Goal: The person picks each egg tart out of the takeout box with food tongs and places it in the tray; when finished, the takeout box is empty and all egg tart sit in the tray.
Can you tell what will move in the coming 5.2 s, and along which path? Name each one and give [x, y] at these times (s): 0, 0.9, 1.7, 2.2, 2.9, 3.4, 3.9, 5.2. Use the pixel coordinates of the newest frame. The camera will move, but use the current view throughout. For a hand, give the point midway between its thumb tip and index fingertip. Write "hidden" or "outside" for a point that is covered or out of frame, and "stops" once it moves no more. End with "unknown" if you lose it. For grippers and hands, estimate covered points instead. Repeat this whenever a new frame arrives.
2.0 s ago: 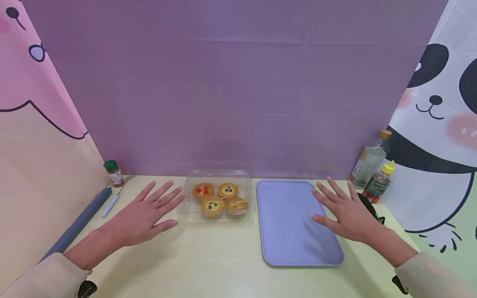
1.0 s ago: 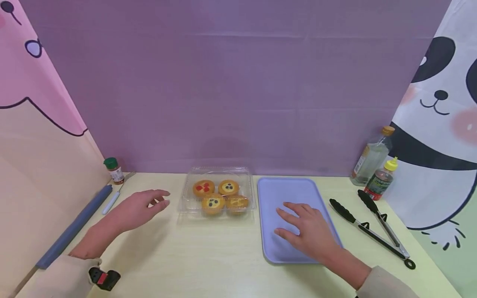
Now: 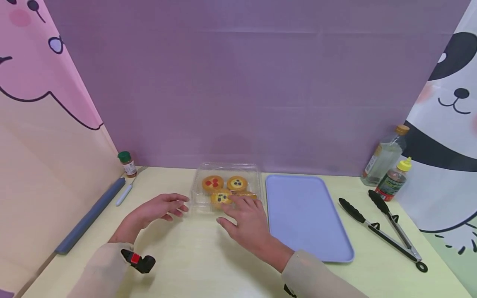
clear plastic takeout box: [227, 188] [227, 188] [227, 187] [227, 187] [227, 186] [227, 186] [226, 184] [228, 178]
right hand: [213, 211] [189, 208] [192, 206] [193, 205] [193, 203] [193, 200] [193, 186] [203, 144]

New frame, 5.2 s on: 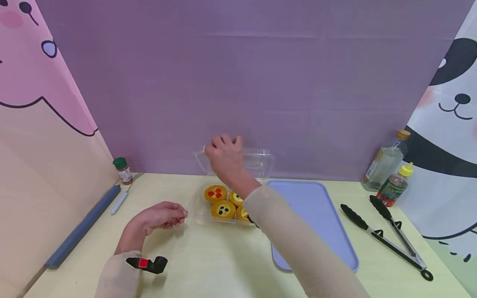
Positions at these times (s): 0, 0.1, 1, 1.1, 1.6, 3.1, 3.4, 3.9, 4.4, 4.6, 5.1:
clear plastic takeout box: [229, 185] [229, 184] [235, 179] stops
right hand: [202, 150] [204, 147] [249, 159] [255, 163] [263, 170] [255, 166] [255, 166] [255, 166] [259, 163] [266, 164] [312, 193]

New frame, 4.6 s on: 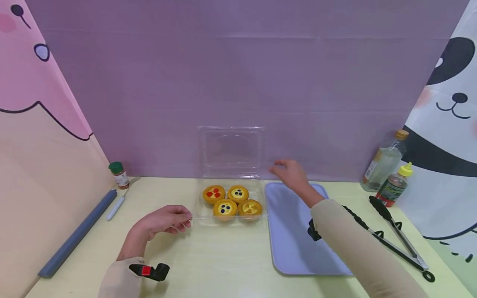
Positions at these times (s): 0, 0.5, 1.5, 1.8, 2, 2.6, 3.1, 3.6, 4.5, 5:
right hand: [264, 166] [311, 195] [385, 224] [385, 225] [383, 225] [379, 225] stops

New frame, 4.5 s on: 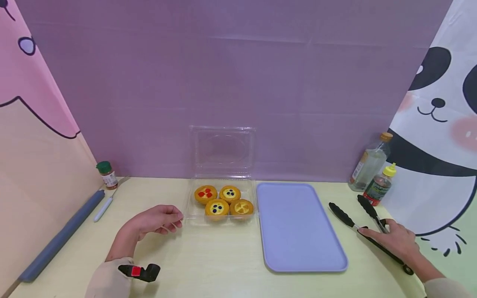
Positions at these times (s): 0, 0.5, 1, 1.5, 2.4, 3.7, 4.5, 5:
black and steel food tongs: [373, 229] [372, 230] [367, 226] [360, 213] [319, 195] [291, 191] [263, 194] [253, 192]
right hand: [365, 222] [364, 222] [358, 221] [347, 208] [307, 192] [277, 190] [252, 191] [242, 189]

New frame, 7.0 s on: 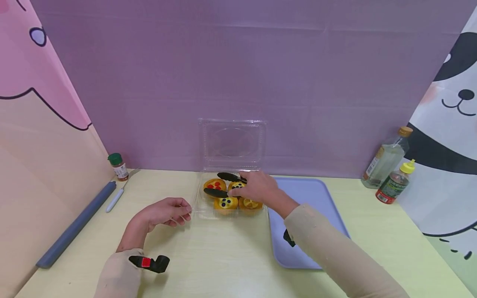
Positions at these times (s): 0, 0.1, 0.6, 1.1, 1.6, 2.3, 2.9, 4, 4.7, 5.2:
black and steel food tongs: [237, 186] [237, 186] [235, 188] [233, 189] [233, 188] [234, 187] [234, 185] [239, 181] [265, 176] [300, 177]
egg tart with red topping: [215, 187] [215, 187] [215, 187] [215, 187] [215, 187] [214, 186] [214, 185] [217, 178] [238, 169] [269, 167]
right hand: [227, 182] [227, 182] [227, 186] [226, 189] [226, 190] [226, 189] [224, 182] [231, 178] [255, 172] [288, 172]

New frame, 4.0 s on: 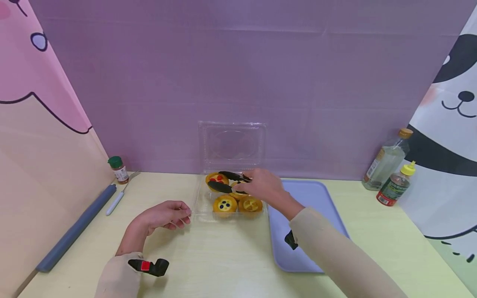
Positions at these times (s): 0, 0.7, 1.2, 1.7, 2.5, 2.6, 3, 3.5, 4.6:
black and steel food tongs: [239, 184] [265, 178] [300, 179] [317, 186] [312, 199] stops
egg tart with red topping: [217, 180] [238, 172] [269, 169] [286, 178] [285, 194] stops
right hand: [231, 180] [255, 175] [288, 175] [304, 183] [301, 195] [300, 194] [299, 195] [301, 193] [303, 193]

